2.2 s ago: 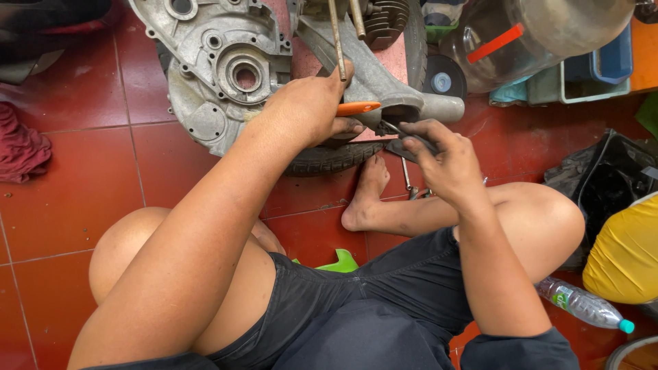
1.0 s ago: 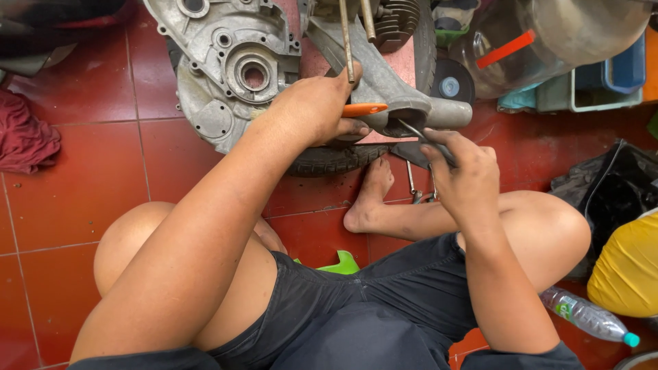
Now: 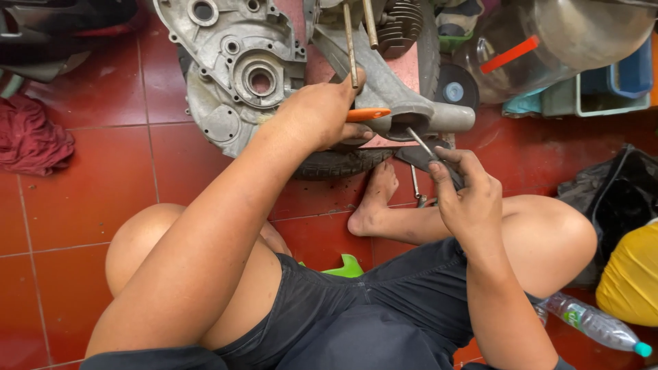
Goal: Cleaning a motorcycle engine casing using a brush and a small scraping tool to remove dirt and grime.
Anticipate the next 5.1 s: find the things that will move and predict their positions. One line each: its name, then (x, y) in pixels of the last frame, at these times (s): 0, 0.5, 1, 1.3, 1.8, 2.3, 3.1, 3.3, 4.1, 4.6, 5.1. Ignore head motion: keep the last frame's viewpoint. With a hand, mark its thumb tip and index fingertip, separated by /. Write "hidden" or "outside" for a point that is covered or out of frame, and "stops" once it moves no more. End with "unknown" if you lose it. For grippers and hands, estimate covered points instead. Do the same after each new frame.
small black-handled scraping tool: (434, 157) (424, 144) (432, 140) (431, 148) (428, 147) (430, 148) (426, 151) (423, 153) (413, 154) stops
left hand: (363, 138)/(353, 78) (367, 139)/(350, 85) (369, 135)/(352, 95) stops
right hand: (436, 168)/(441, 153) (422, 151)/(422, 136) (428, 149)/(436, 145) (437, 151)/(435, 151) (437, 148)/(434, 155) (439, 151)/(436, 159) (433, 154)/(429, 160) (429, 151)/(423, 158) (418, 152)/(412, 159) (415, 149)/(408, 156) (410, 152)/(409, 153)

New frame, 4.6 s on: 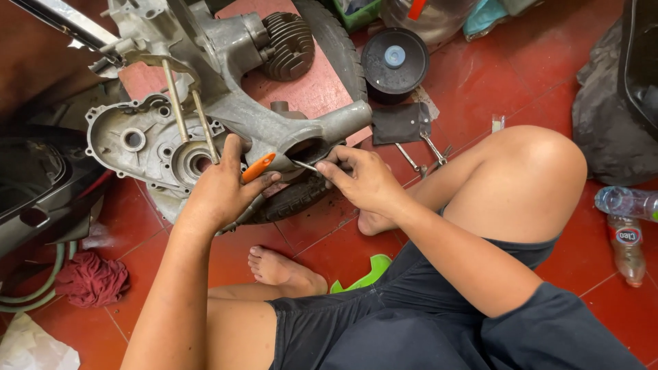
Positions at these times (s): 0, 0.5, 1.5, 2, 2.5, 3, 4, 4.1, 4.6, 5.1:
small black-handled scraping tool: (321, 171) (318, 173) (305, 171) (329, 183) (319, 162) (339, 158) (350, 167) (344, 163) (312, 169) (318, 163)
right hand: (325, 167)/(325, 175) (316, 176)/(322, 173) (321, 191)/(299, 167) (330, 193)/(333, 180) (325, 173)/(326, 164) (348, 169)/(342, 153) (356, 169)/(349, 159) (348, 169)/(341, 158) (310, 176)/(301, 165) (325, 174)/(321, 168)

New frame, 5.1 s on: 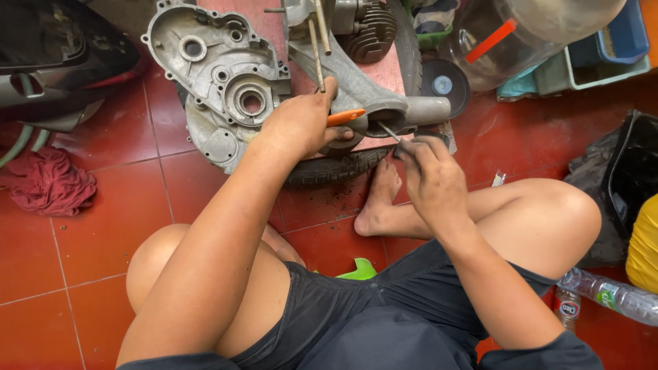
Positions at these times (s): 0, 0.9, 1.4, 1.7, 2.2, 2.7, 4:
small black-handled scraping tool: (401, 142) (408, 152) (398, 154) (397, 153) (399, 141) (384, 142) (402, 155)
left hand: (350, 137)/(327, 106) (343, 140)/(323, 81) (346, 141)/(325, 83) (344, 139)/(323, 82) (344, 142)/(323, 89) (341, 140)/(322, 89) (343, 135)/(321, 78)
right hand: (402, 155)/(401, 148) (419, 159)/(415, 151) (415, 159)/(403, 153) (411, 160)/(403, 148) (403, 147)/(401, 137) (397, 141)/(392, 149) (389, 167)/(409, 154)

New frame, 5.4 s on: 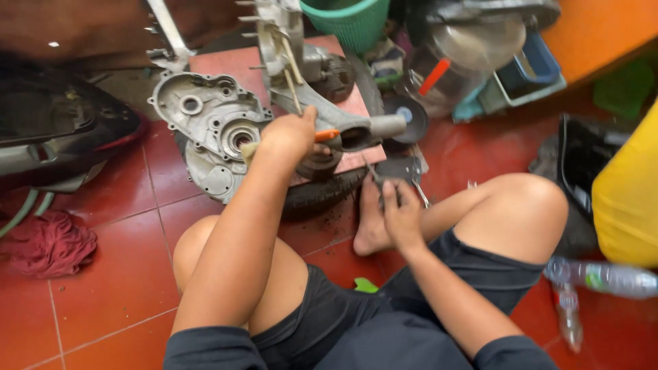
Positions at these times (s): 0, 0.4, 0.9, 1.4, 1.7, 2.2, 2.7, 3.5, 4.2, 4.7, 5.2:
orange-handled paintbrush: (320, 136) (315, 136) (303, 136) (307, 137) (307, 135) (308, 134) (309, 136) (311, 136) (359, 149) (398, 187) (382, 160)
small black-handled scraping tool: (379, 187) (373, 160) (380, 160) (384, 153) (375, 148) (368, 140) (382, 142) (390, 156) hidden hidden hidden
left hand: (328, 153)/(306, 125) (323, 150)/(307, 126) (312, 147)/(303, 127) (316, 153)/(309, 129) (317, 153)/(308, 129) (316, 153)/(307, 130) (319, 155)/(309, 132) (316, 152)/(310, 121) (386, 157)/(386, 134) (394, 203)/(422, 142) (335, 129)/(332, 112)
right hand: (385, 184)/(379, 190) (370, 166)/(369, 155) (383, 161)/(381, 161) (387, 151)/(387, 152) (376, 146)/(376, 145) (367, 138)/(369, 145) (381, 139)/(387, 142) (400, 151)/(405, 147) (373, 206)/(377, 198) (378, 195)/(378, 170) (365, 154)/(368, 141)

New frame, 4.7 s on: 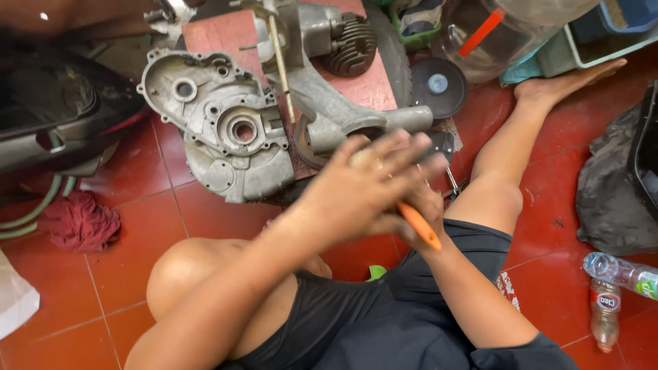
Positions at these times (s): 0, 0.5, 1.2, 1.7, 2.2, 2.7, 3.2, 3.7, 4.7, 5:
orange-handled paintbrush: (405, 211) (387, 174) (383, 154) (391, 148) (389, 147) (394, 153) (389, 154) (371, 153) (370, 168) (383, 124)
left hand: (401, 227)/(435, 161) (329, 136)/(326, 110) (323, 138)/(323, 113) (325, 141)/(319, 109) (325, 139)/(317, 109) (327, 144)/(319, 106) (329, 144)/(321, 105) (327, 144)/(315, 107) (329, 144)/(317, 108) (325, 140)/(317, 106)
right hand: (380, 218)/(382, 184) (365, 166)/(370, 150) (360, 155)/(360, 136) (368, 153)/(365, 136) (366, 156)/(366, 144) (372, 158)/(369, 149) (364, 155)/(367, 138) (350, 155)/(348, 138) (359, 167)/(350, 148) (373, 138)/(365, 130)

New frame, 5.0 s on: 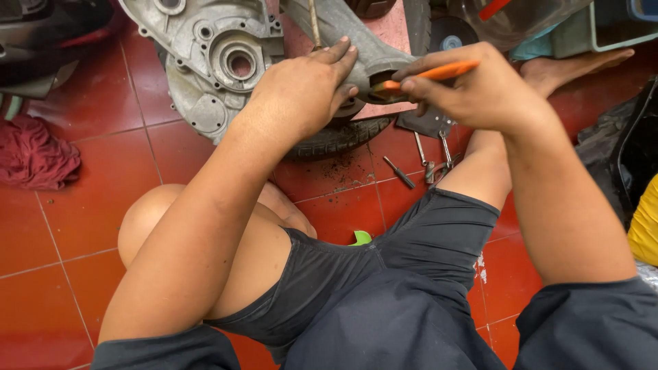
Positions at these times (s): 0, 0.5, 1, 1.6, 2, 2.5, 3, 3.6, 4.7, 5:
orange-handled paintbrush: (424, 77) (416, 120) (436, 103) (390, 140) (372, 140) (352, 153) (353, 147) (395, 133) (358, 155) (393, 146)
right hand: (409, 92)/(401, 81) (406, 131)/(400, 108) (431, 119)/(421, 93) (385, 150)/(387, 130) (367, 152)/(368, 135) (349, 164)/(345, 145) (357, 158)/(343, 139) (393, 136)/(388, 127) (350, 164)/(352, 150) (388, 152)/(385, 136)

